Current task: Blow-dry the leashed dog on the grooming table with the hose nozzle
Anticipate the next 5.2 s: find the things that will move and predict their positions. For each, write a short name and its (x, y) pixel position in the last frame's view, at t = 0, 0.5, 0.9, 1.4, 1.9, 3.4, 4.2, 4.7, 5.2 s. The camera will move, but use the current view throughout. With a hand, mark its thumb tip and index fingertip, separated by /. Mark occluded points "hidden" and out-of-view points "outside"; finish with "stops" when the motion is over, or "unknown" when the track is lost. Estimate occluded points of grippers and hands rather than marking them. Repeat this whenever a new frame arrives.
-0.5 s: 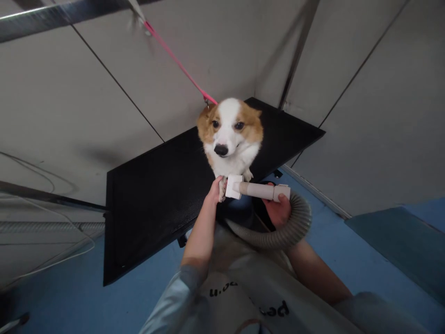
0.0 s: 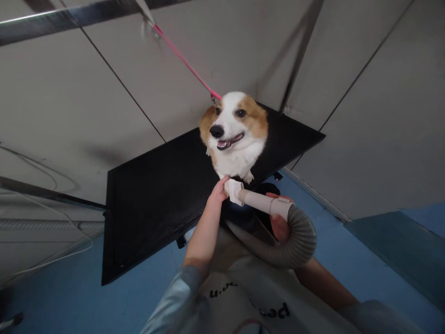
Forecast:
white dryer nozzle with gray ribbed hose: (262, 197) (264, 205) (254, 208) (244, 203) (247, 202) (238, 192) (240, 175) (245, 184) (223, 217)
left hand: (230, 173)/(230, 177) (226, 165)/(226, 169) (231, 168)/(229, 174) (215, 161)/(228, 169) (227, 174)/(232, 182) unknown

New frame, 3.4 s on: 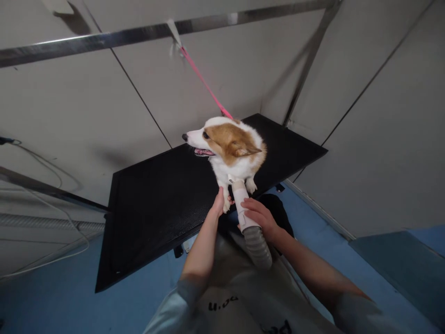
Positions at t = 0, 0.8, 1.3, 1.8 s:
white dryer nozzle with gray ribbed hose: (242, 202) (245, 186) (249, 194) (226, 227)
right hand: (241, 223)/(244, 213) (241, 218)/(253, 201) (250, 215)/(259, 199) (233, 250)/(225, 243)

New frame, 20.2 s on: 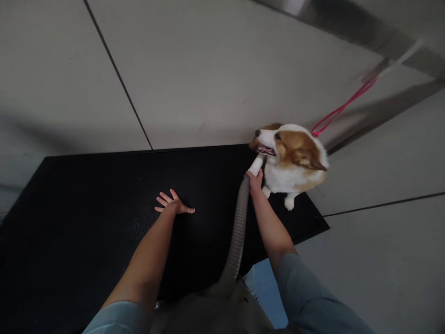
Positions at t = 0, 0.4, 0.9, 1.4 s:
white dryer nozzle with gray ribbed hose: (256, 167) (261, 177) (268, 199) (270, 207)
right hand: (247, 172)/(255, 168) (251, 187)/(261, 183) (253, 210)/(266, 206) (260, 219)/(271, 215)

